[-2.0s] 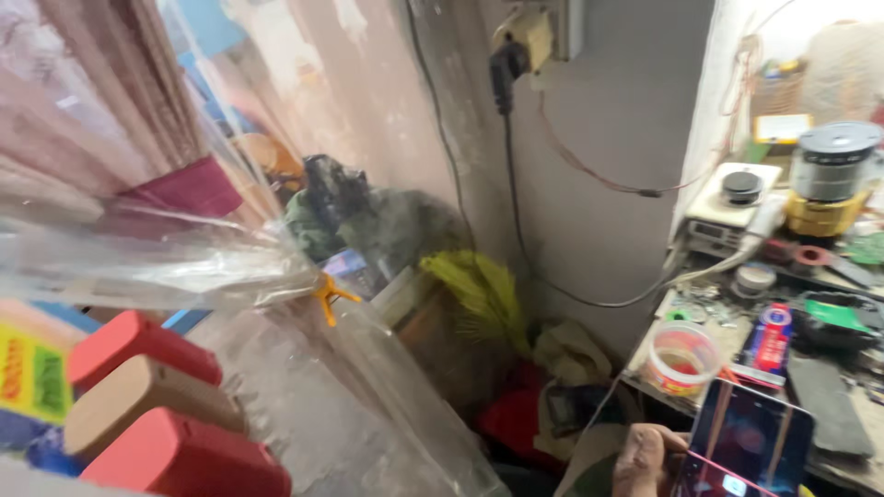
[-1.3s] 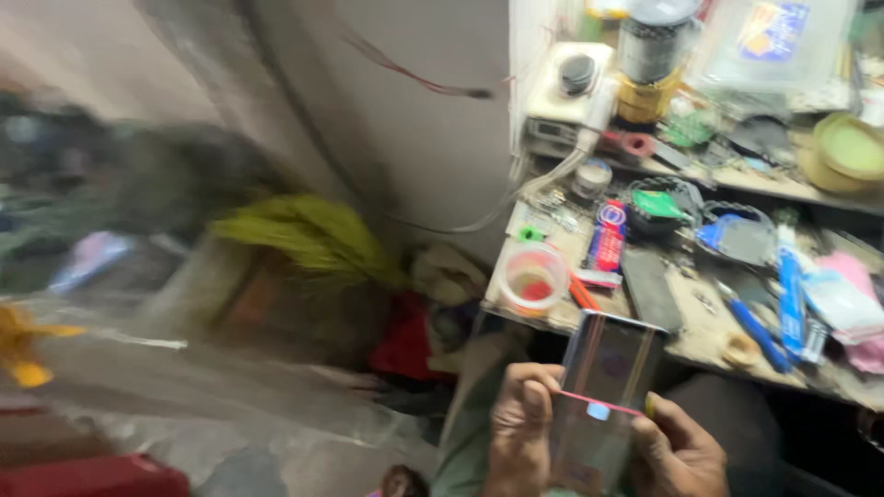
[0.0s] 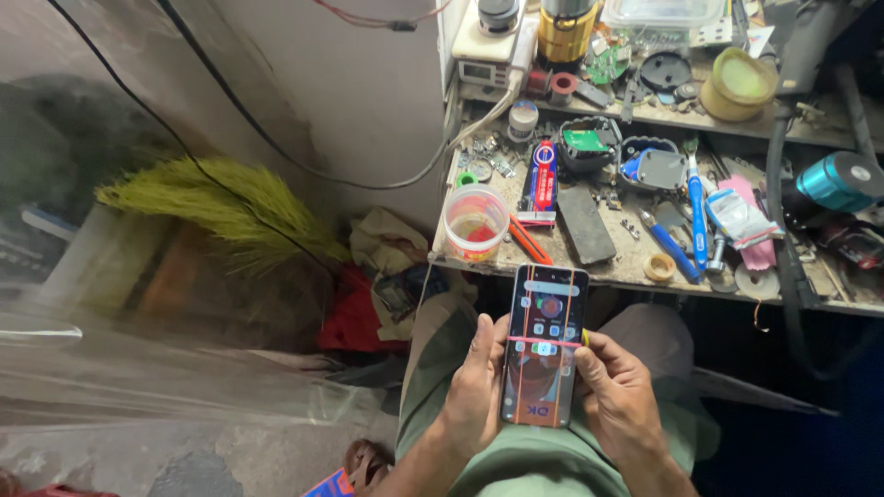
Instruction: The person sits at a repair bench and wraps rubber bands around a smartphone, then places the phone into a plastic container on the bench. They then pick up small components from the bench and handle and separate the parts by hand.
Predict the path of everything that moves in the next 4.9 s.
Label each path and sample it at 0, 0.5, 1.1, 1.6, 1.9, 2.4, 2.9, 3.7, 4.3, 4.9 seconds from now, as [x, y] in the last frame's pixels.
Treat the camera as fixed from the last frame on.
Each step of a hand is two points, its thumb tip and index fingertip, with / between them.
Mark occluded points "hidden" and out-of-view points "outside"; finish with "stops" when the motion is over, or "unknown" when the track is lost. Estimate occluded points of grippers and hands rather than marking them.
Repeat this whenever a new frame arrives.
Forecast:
black smartphone: [544, 345] [565, 327] [615, 278] [584, 315] [578, 318] [576, 321] [565, 330] [552, 327] [566, 333] [565, 334]
yellow rubber band: [586, 337] [629, 317] [675, 264] [642, 288] [634, 284] [644, 283] [597, 286] [590, 288] [602, 297] [602, 298]
yellow rubber band: [586, 337] [629, 317] [675, 263] [642, 288] [634, 284] [644, 282] [597, 286] [589, 288] [602, 297] [602, 298]
left hand: [480, 316]/[543, 316] [501, 301]/[561, 292] [592, 256]/[587, 232] [572, 302]/[557, 270] [557, 299]/[555, 277] [560, 306]/[556, 280] [543, 309]/[563, 303] [533, 326]/[552, 301] [547, 329]/[565, 305] [546, 332]/[563, 307]
right hand: [583, 352]/[566, 333] [645, 332]/[615, 313] [673, 275]/[661, 266] [638, 300]/[628, 291] [640, 297]/[626, 290] [641, 296]/[631, 287] [596, 294]/[589, 288] [588, 297]/[581, 290] [599, 304]/[592, 298] [599, 306]/[593, 299]

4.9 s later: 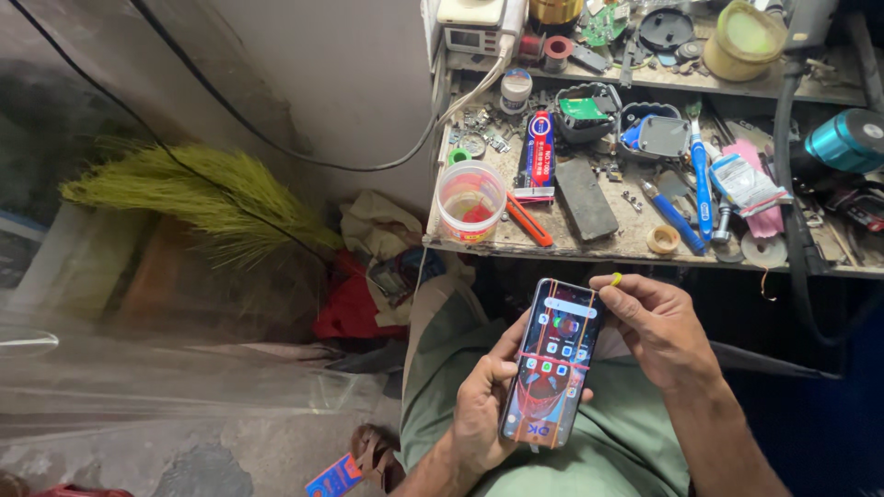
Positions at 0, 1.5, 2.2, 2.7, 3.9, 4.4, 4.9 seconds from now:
black smartphone: [552, 363] [536, 347] [516, 348] [507, 339] [516, 371] [500, 368] [512, 367]
yellow rubber band: [616, 279] [545, 336] [528, 352] [524, 341] [528, 365] [513, 345] [525, 347]
yellow rubber band: [616, 279] [548, 335] [638, 192] [613, 202] stops
left hand: [513, 364]/[545, 306] [538, 347]/[543, 352] [522, 354]/[524, 355] [518, 345]/[518, 342] [495, 391]/[499, 330] [510, 367]/[523, 339] [528, 360]/[542, 353]
right hand: [612, 295]/[601, 283] [555, 352]/[544, 330] [638, 218]/[628, 204] [534, 355]/[528, 327] [552, 379]/[545, 356] [543, 367]/[534, 372] [550, 372]/[541, 371]

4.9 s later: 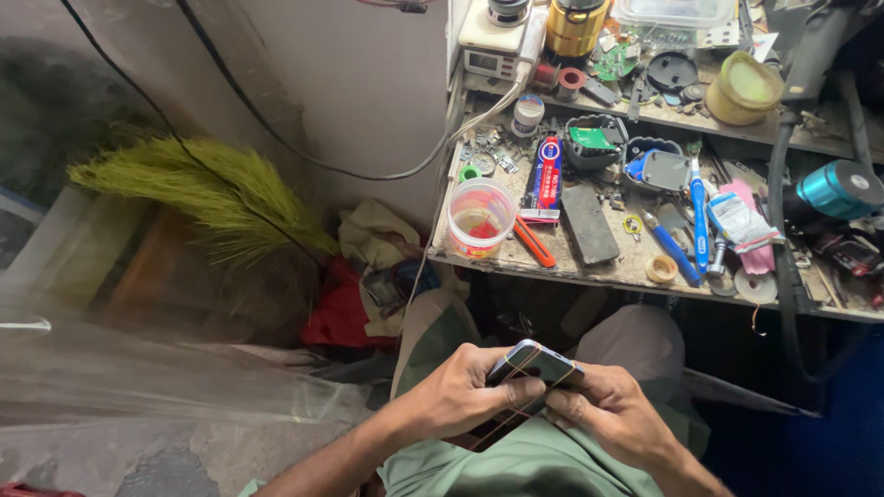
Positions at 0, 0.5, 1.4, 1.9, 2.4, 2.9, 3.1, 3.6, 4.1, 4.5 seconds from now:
black smartphone: [514, 393] [515, 387] [545, 394] [525, 395] [526, 377] [489, 367] [487, 367] [502, 347] [552, 384] [533, 398]
yellow rubber band: [530, 373] [583, 384] [611, 387] [601, 400] [586, 344] [552, 348] [544, 351] [505, 346] [495, 360] [486, 445]
left hand: [536, 388]/[551, 381] [515, 402]/[534, 381] [550, 421]/[558, 408] [527, 415]/[537, 381] [523, 389]/[542, 357] [510, 372]/[526, 330] [511, 366]/[521, 329] [509, 362]/[503, 348] [510, 369]/[498, 315] [528, 396]/[530, 378]
right hand: [555, 403]/[544, 401] [668, 364]/[650, 368] [665, 384]/[654, 389] [670, 403]/[661, 400] [671, 367]/[588, 324] [543, 386]/[537, 339] [544, 374]/[532, 340] [552, 378]/[570, 329] [592, 406]/[585, 401] [620, 323]/[613, 301]

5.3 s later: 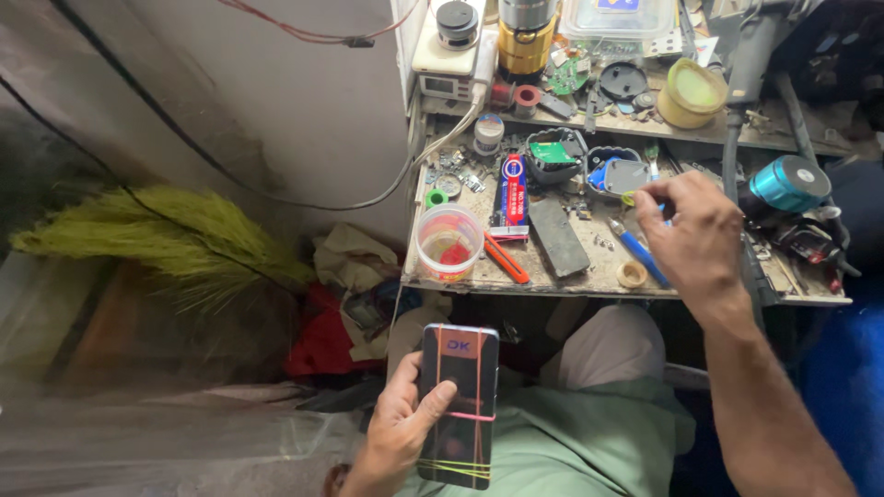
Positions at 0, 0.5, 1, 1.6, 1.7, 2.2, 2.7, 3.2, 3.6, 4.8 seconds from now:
black smartphone: [459, 406] [493, 404] [498, 397] [482, 419] [480, 422] [458, 432] [504, 433] [472, 426] [502, 434] [463, 431]
yellow rubber band: [454, 469] [480, 470] [466, 477] [448, 485] [445, 486] [429, 493] hidden hidden hidden [457, 494]
yellow rubber band: [628, 200] [515, 375] [569, 374] [504, 395] [501, 392] [532, 398] [546, 382] [521, 412] [545, 391] [465, 376]
left hand: [449, 388]/[449, 353] [504, 393]/[510, 365] [499, 410]/[506, 354] [492, 419]/[489, 373] [493, 414]/[493, 376] [484, 408]/[500, 394] [503, 448]/[512, 412] [490, 432]/[505, 415] [501, 442]/[513, 403] [478, 384]/[475, 371]
right hand: [635, 200]/[645, 196] [526, 378]/[530, 368] [569, 400]/[552, 374] [535, 403]/[528, 413] [538, 403]/[527, 412] [561, 412]/[567, 409] [600, 368]/[586, 364] [546, 423]/[567, 417] [592, 363]/[553, 362] [530, 413]/[527, 383]

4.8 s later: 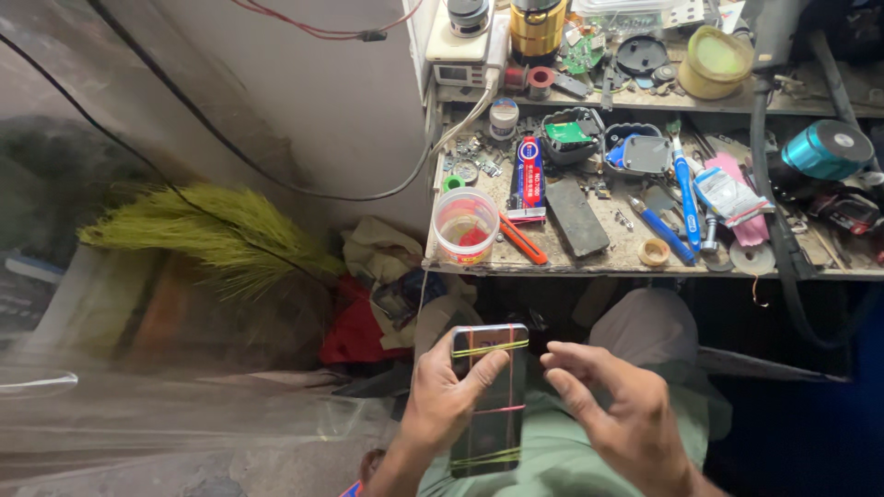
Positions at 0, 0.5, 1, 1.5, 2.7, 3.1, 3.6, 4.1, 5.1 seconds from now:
black smartphone: [489, 400] [544, 361] [551, 362] [551, 380] [540, 383] [518, 408] [516, 409] [518, 411] [544, 395]
yellow rubber band: [485, 458] [565, 425] [563, 425] [576, 445] [562, 446] [521, 475] [522, 477] [525, 481] [575, 456]
yellow rubber band: [489, 348] [526, 296] [536, 301] [521, 320] [513, 320] [510, 339] [504, 341] [503, 345] [508, 336]
left hand: [502, 355]/[500, 344] [506, 347]/[517, 331] [515, 353]/[531, 342] [519, 407]/[481, 302] [515, 394]/[464, 295] [504, 362]/[485, 310] [502, 366]/[479, 312] [504, 369]/[479, 316] [500, 412]/[480, 310]
right hand: [554, 382]/[550, 353] [577, 374]/[552, 362] [572, 397]/[563, 362] [582, 395]/[559, 376] [572, 395]/[550, 381] [562, 414]/[553, 332] [554, 410]/[539, 333] [554, 401]/[541, 336] [569, 391]/[544, 375]

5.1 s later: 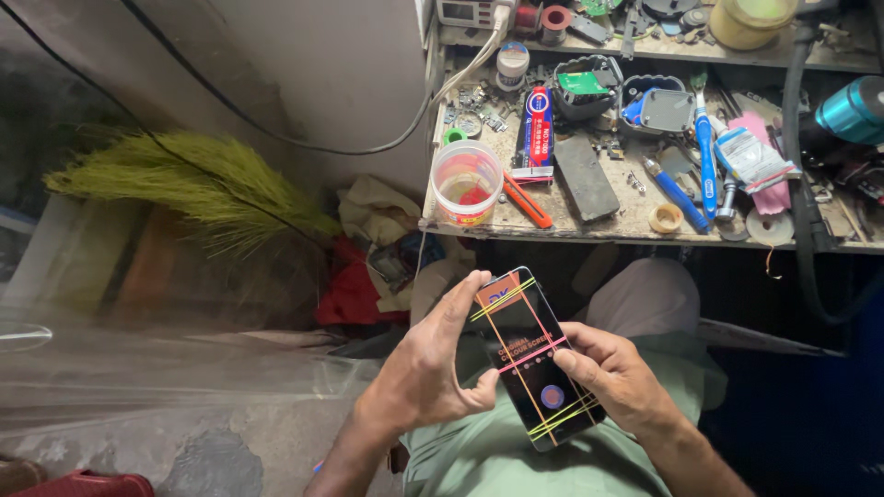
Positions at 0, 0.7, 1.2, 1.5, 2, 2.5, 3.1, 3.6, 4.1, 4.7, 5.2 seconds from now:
black smartphone: [536, 358] [537, 367] [533, 370] [529, 337] [529, 323] [538, 312] [529, 330] [493, 336] [461, 335] [462, 332] [471, 337]
yellow rubber band: [564, 417] [564, 426] [559, 431] [549, 398] [589, 351] [607, 309] [590, 342] [564, 361] [523, 378] [500, 386] [492, 398]
yellow rubber band: [503, 298] [505, 303] [503, 306] [506, 280] [470, 301] [472, 305] [460, 304] [430, 311] [406, 296] [416, 275] [435, 273]
left hand: [491, 373]/[474, 270] [487, 377]/[471, 270] [481, 375]/[458, 266] [494, 337]/[484, 281] [483, 334]/[485, 301] [473, 321]/[489, 308] [477, 316]/[481, 301] [467, 353]/[467, 282] [470, 326]/[468, 282] [455, 314]/[465, 279] [462, 319]/[483, 285]
right hand: [562, 355]/[537, 338] [558, 359]/[531, 341] [554, 363]/[528, 343] [558, 339]/[532, 320] [591, 316]/[572, 300] [597, 328]/[581, 309] [613, 361]/[588, 314] [592, 347]/[582, 324] [561, 358]/[550, 353] [558, 367]/[543, 365] [551, 396]/[539, 381]

